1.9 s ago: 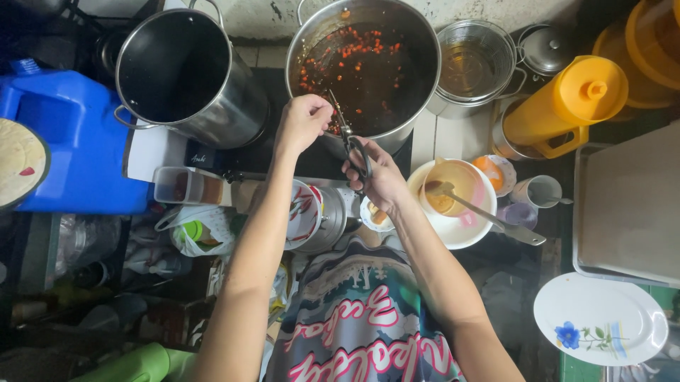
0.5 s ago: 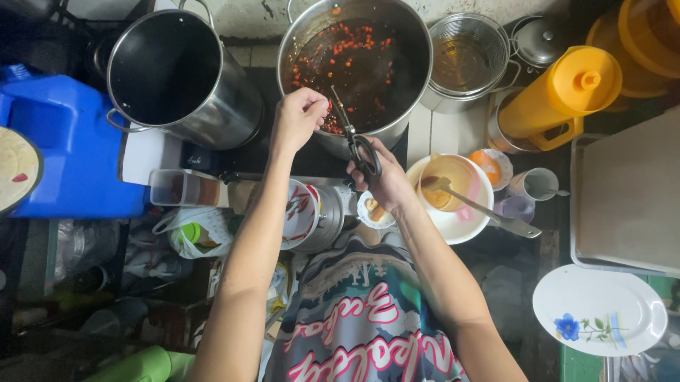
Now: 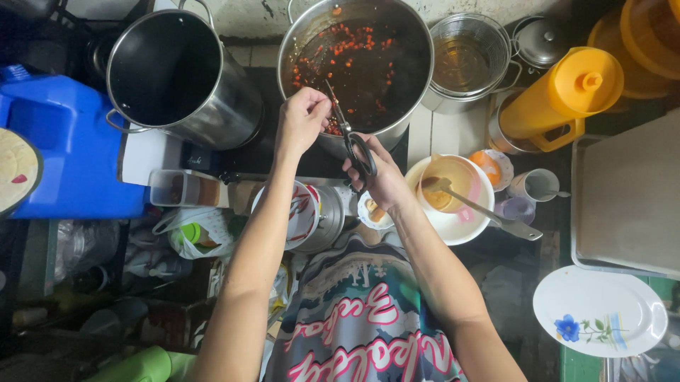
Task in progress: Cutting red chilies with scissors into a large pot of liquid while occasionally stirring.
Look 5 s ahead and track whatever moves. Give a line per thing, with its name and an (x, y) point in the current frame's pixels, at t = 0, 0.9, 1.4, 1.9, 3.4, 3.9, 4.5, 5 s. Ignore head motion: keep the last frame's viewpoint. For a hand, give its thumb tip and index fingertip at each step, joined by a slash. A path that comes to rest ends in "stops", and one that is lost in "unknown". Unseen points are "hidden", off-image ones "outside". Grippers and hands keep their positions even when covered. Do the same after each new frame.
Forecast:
black-handled kitchen scissors: (346, 131) (343, 128) (365, 86) (381, 120) (426, 276) (374, 245) (359, 241) (341, 228)
red chilies: (328, 108) (327, 108) (313, 106) (330, 201) hidden hidden hidden hidden
red chilies: hidden hidden hidden hidden (298, 194) (298, 194) (299, 190) (285, 180)
left hand: (327, 102)/(329, 104) (325, 102)/(326, 105) (310, 97)/(314, 102) (326, 200)/(327, 203) (300, 217)/(298, 210) (300, 208)/(301, 204) (303, 204)/(302, 206) (281, 184)/(286, 179)
right hand: (355, 145)/(348, 140) (342, 144)/(342, 137) (374, 129)/(370, 94) (383, 142)/(383, 130) (438, 307)/(432, 278) (380, 271)/(381, 248) (362, 263)/(365, 240) (343, 249)/(347, 227)

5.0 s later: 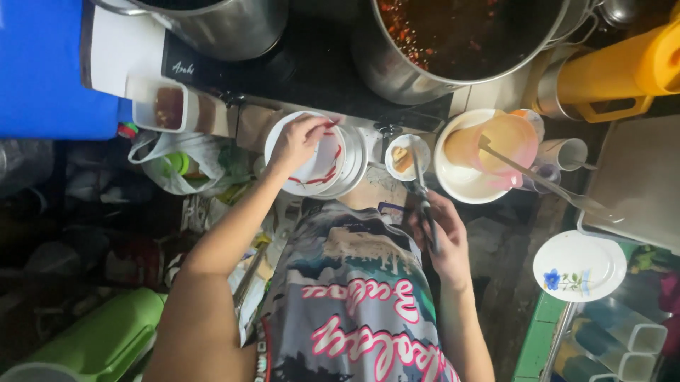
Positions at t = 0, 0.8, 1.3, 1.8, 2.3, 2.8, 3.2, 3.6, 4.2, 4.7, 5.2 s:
black-handled kitchen scissors: (422, 197) (460, 100) (462, 96) (467, 99) (470, 94) (456, 96) (466, 97) (455, 97) (463, 99) (465, 92) (471, 89)
red chilies: (330, 123) (441, 65) (442, 53) (434, 52) (436, 47) (423, 47) (426, 43) (423, 47) (425, 48) (433, 45) (438, 38)
left hand: (325, 128)/(332, 122) (437, 64)/(436, 62) (442, 53)/(440, 51) (437, 51)/(434, 49) (438, 48)/(436, 43) (420, 50)/(423, 43) (425, 47)/(425, 40) (422, 50)/(422, 43) (428, 51)/(427, 45) (436, 50)/(437, 43) (442, 38)/(443, 30)
right hand: (427, 222)/(426, 196) (472, 129)/(459, 107) (476, 118)/(458, 107) (476, 118)/(466, 118) (489, 106)/(462, 114) (465, 117)/(450, 109) (486, 109)/(454, 117) (462, 120)/(449, 109) (465, 123)/(456, 110) (469, 116)/(456, 106) (481, 108)/(457, 102)

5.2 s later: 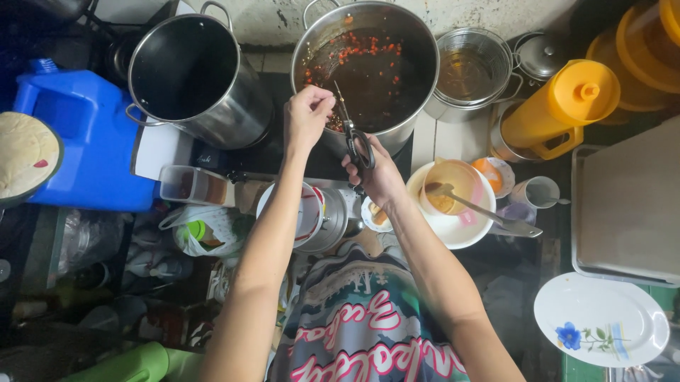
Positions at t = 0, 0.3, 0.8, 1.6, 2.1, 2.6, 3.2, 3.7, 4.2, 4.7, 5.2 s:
black-handled kitchen scissors: (350, 127) (348, 125) (347, 127) (375, 121) (482, 291) (498, 336) (400, 258) (376, 235) (360, 229) (341, 183) (351, 129)
red chilies: hidden hidden hidden (278, 194) (278, 194) (278, 194) (278, 194) (294, 184) (298, 189) (286, 136) (333, 104)
left hand: (331, 100)/(332, 95) (332, 96)/(332, 92) (332, 98)/(332, 95) (344, 240)/(344, 238) (374, 268)/(373, 265) (409, 254)/(409, 238) (291, 202)/(293, 199) (310, 196)/(308, 192) (304, 197)/(303, 191) (297, 145)/(292, 141) (333, 109)/(332, 106)
right hand: (356, 139)/(349, 139) (357, 137)/(349, 139) (349, 142)/(349, 137) (385, 135)/(383, 122) (484, 318)/(486, 294) (500, 360)/(501, 336) (405, 280)/(406, 262) (376, 256)/(381, 240) (358, 249)/(366, 232) (346, 203)/(346, 185) (359, 149)/(356, 142)

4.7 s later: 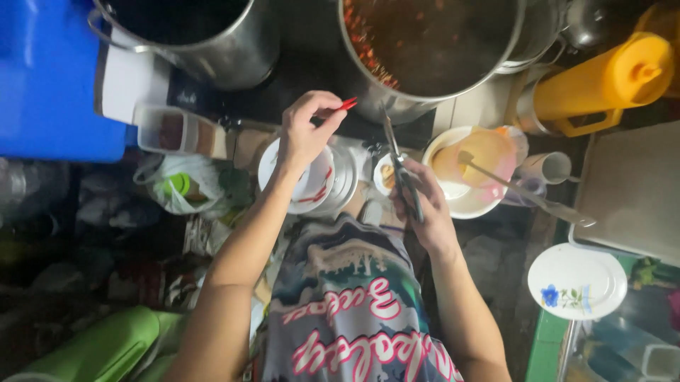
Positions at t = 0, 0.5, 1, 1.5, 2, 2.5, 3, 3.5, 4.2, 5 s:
black-handled kitchen scissors: (398, 164) (422, 102) (431, 97) (429, 95) (430, 92) (424, 91) (425, 93) (423, 92) (430, 84) (465, 89)
red chilies: (345, 105) (413, 71) (421, 63) (419, 65) (419, 61) (415, 62) (412, 61) (400, 58) (400, 55) hidden
left hand: (345, 112)/(341, 108) (399, 73)/(400, 69) (406, 65)/(409, 60) (401, 65)/(409, 59) (401, 63)/(408, 58) (399, 62)/(405, 58) (398, 60)/(402, 54) (386, 59)/(391, 53) (387, 56)/(391, 51) (383, 222)/(381, 221)
right hand: (406, 190)/(402, 167) (430, 130)/(423, 118) (445, 117)/(426, 112) (438, 117)/(425, 108) (449, 105)/(421, 111) (438, 109)/(419, 108) (437, 108)/(417, 107) (436, 108)/(416, 107) (442, 108)/(427, 98) (474, 110)/(472, 89)

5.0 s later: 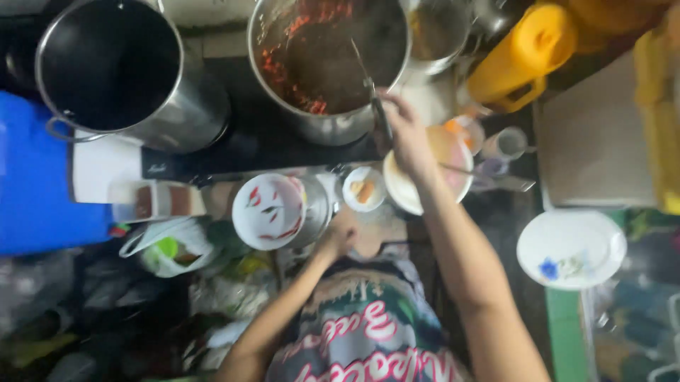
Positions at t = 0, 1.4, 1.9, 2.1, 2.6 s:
black-handled kitchen scissors: (374, 98) (414, 191) (365, 179) (359, 180) (327, 164)
red chilies: (254, 194) (254, 194) (257, 197) (253, 192) (263, 115)
left hand: (360, 236)/(359, 236) (262, 206)/(260, 196) (263, 201)/(262, 202) (266, 195)/(263, 192) (277, 121)/(276, 112)
right hand: (387, 114)/(381, 97) (431, 216)/(426, 203) (377, 205)/(372, 183) (370, 206)/(366, 181) (337, 182)/(333, 167)

